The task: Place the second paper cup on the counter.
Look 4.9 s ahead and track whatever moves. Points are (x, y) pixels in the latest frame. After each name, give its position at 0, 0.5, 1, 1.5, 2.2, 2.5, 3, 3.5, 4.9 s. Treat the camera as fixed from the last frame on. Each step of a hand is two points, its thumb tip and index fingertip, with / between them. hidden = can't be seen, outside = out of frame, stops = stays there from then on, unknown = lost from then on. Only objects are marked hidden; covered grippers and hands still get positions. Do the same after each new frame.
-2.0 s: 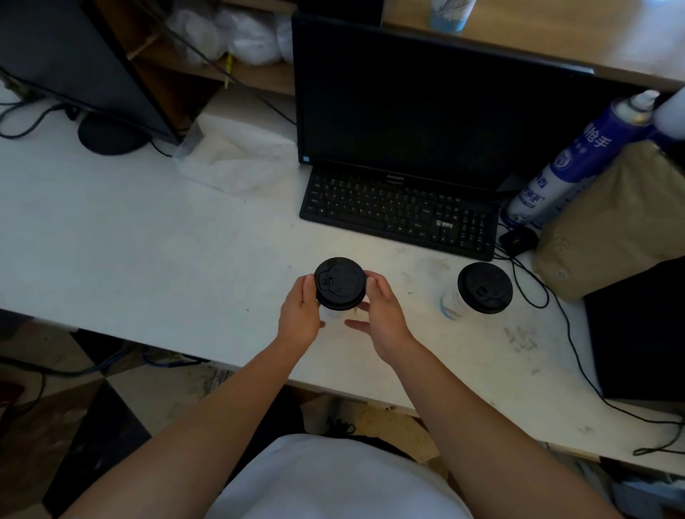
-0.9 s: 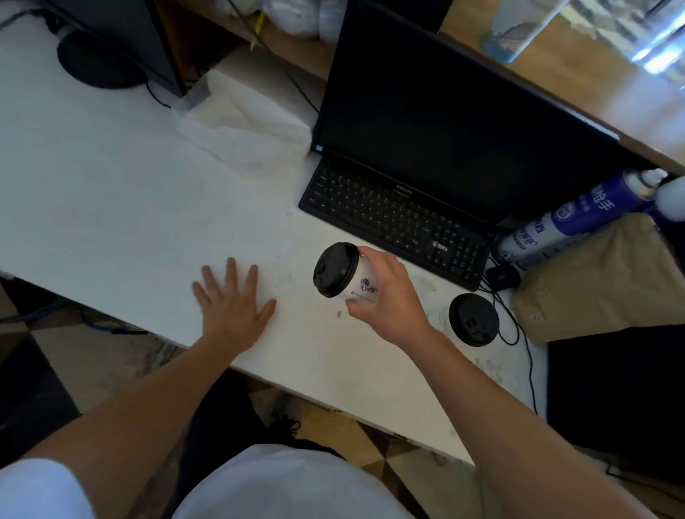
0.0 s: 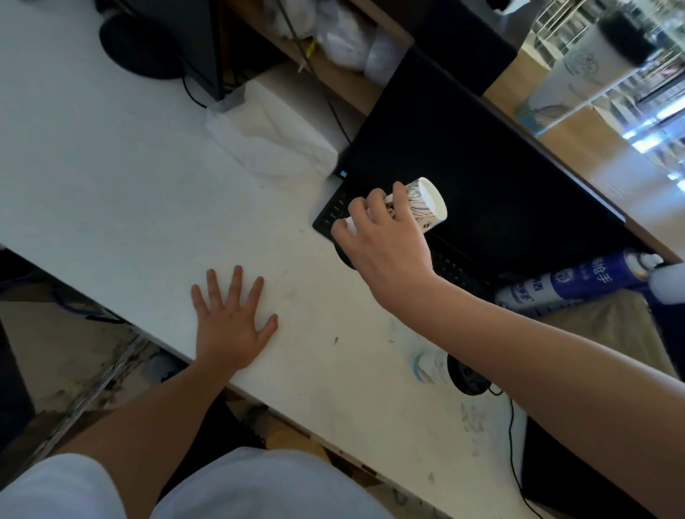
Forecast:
white paper cup with black lid: (390, 222) (375, 243) (380, 245) (353, 273) (334, 297) (343, 295) (391, 274) (463, 233) (642, 133)
left hand: (274, 316)/(256, 281) (274, 315)/(255, 280) (274, 316)/(256, 280) (273, 315)/(255, 280) (272, 314)/(255, 280) (313, 298)/(334, 273) (380, 292)/(409, 246) (470, 258)/(487, 213) (674, 147)/(664, 97)
right hand: (380, 262)/(350, 215) (348, 284)/(330, 248) (348, 283)/(332, 248) (342, 302)/(340, 241) (326, 319)/(361, 271) (349, 318)/(375, 272) (411, 306)/(427, 257) (491, 265)/(522, 221) (679, 148)/outside

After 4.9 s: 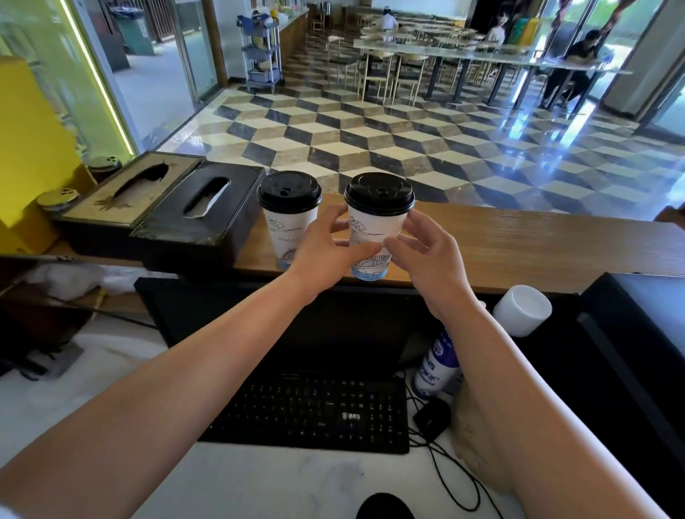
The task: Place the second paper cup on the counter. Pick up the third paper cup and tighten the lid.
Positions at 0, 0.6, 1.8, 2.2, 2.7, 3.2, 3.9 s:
white paper cup with black lid: (384, 508) (384, 508) (384, 508) (384, 508) (384, 508) outside outside
left hand: (380, 244)/(355, 205) (383, 242)/(361, 205) (378, 380)/(375, 333) outside/(345, 496) outside outside outside
right hand: (387, 241)/(394, 207) (384, 239)/(392, 209) (403, 362)/(405, 333) outside/(424, 489) outside outside/(388, 513) outside

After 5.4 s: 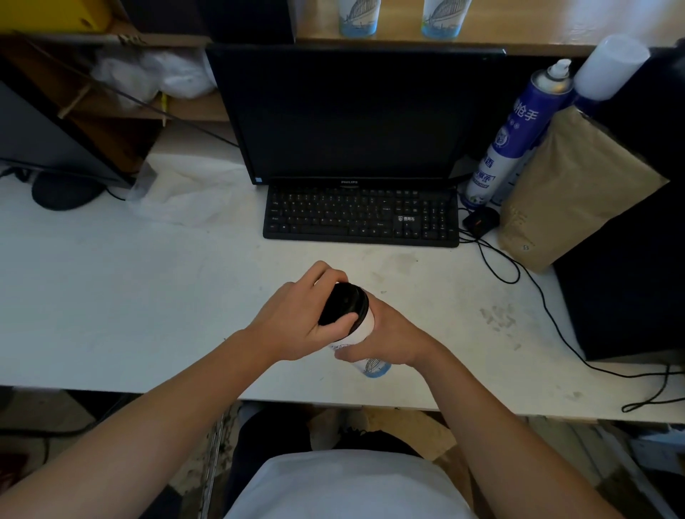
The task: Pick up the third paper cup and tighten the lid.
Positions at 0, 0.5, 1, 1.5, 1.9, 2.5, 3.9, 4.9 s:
white paper cup with black lid: (354, 330) (354, 307) (362, 306) (354, 305) (352, 290) (350, 285) (350, 311) (347, 316)
left hand: (354, 312)/(346, 283) (356, 277)/(338, 273) (372, 307)/(349, 268) (374, 308)/(354, 262) (371, 283)/(343, 253) (379, 275)/(343, 253) (365, 333)/(350, 283) (315, 297)/(331, 298)
right hand: (334, 353)/(331, 302) (334, 335)/(350, 281) (346, 335)/(357, 279) (336, 335)/(343, 277) (328, 320)/(349, 268) (328, 309)/(352, 274) (356, 339)/(357, 293) (379, 296)/(360, 298)

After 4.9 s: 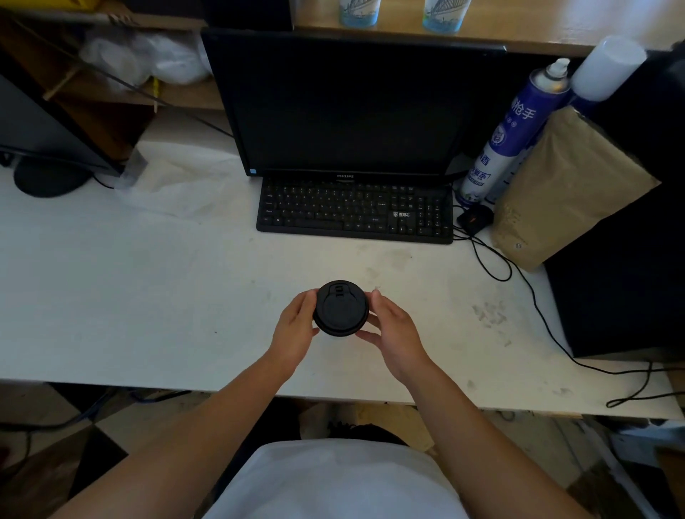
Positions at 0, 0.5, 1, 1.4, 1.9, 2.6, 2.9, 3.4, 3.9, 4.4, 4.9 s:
left hand: (310, 291)/(326, 292) (308, 291)/(328, 291) (308, 292)/(328, 291) (311, 289)/(329, 290) (306, 292)/(324, 290) (301, 295)/(310, 314) (302, 299)/(314, 313) (302, 296)/(314, 312) (301, 296)/(311, 318) (297, 295)/(312, 313) (300, 292)/(315, 295)
right hand: (374, 291)/(355, 293) (369, 297)/(354, 298) (371, 295)/(356, 297) (370, 294)/(354, 297) (377, 299)/(364, 301) (360, 298)/(345, 297) (361, 301)/(343, 300) (361, 293)/(341, 297) (363, 292)/(345, 296) (361, 297)/(341, 297) (332, 341)/(341, 294)

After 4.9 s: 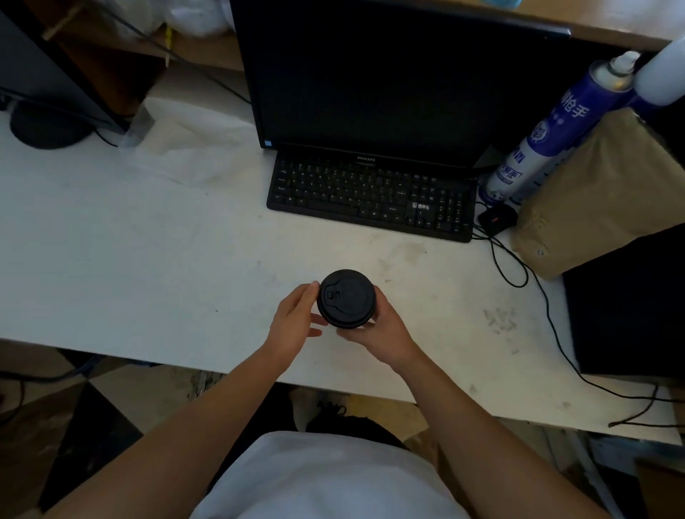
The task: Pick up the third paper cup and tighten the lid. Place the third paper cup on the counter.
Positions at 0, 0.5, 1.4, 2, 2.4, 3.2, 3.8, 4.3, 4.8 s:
white paper cup with black lid: (348, 304) (349, 291) (397, 182) (388, 206) (380, 202) (366, 239) (356, 280) (345, 292) (345, 252)
left hand: (310, 281)/(324, 285) (292, 306)/(265, 276) (290, 302)/(264, 274) (289, 302)/(264, 274) (289, 303)/(264, 275) (289, 303)/(264, 276) (294, 305)/(274, 274) (329, 317)/(343, 275) (339, 283)/(328, 227)
right hand: (337, 334)/(352, 286) (337, 319)/(354, 275) (396, 213)/(352, 177) (399, 241)/(374, 211) (391, 238)/(363, 207) (363, 275)/(357, 219) (350, 309)/(352, 257) (349, 318)/(338, 264) (346, 283)/(361, 230)

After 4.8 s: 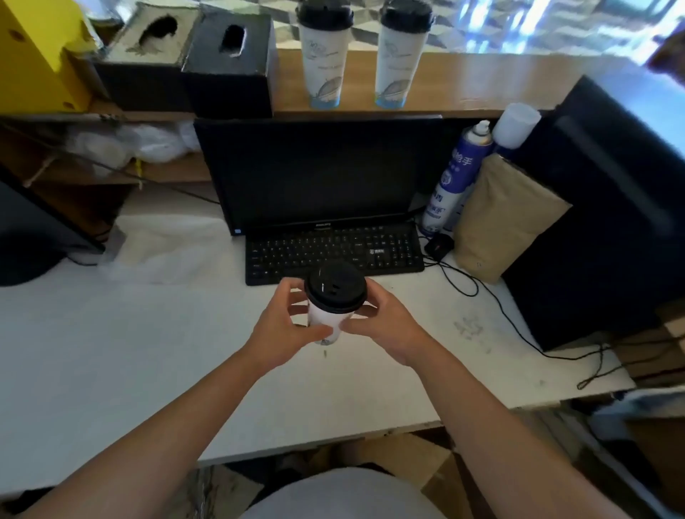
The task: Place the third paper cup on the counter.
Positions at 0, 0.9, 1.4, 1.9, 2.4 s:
white paper cup with black lid: (332, 303) (465, 111) (477, 56) (467, 56) (464, 56)
left hand: (334, 329)/(313, 286) (479, 133)/(447, 93) (485, 78)/(459, 48) (474, 79)/(449, 49) (472, 81)/(444, 52)
right hand: (339, 327)/(340, 282) (467, 125)/(474, 99) (483, 74)/(482, 50) (473, 76)/(474, 51) (471, 77)/(472, 50)

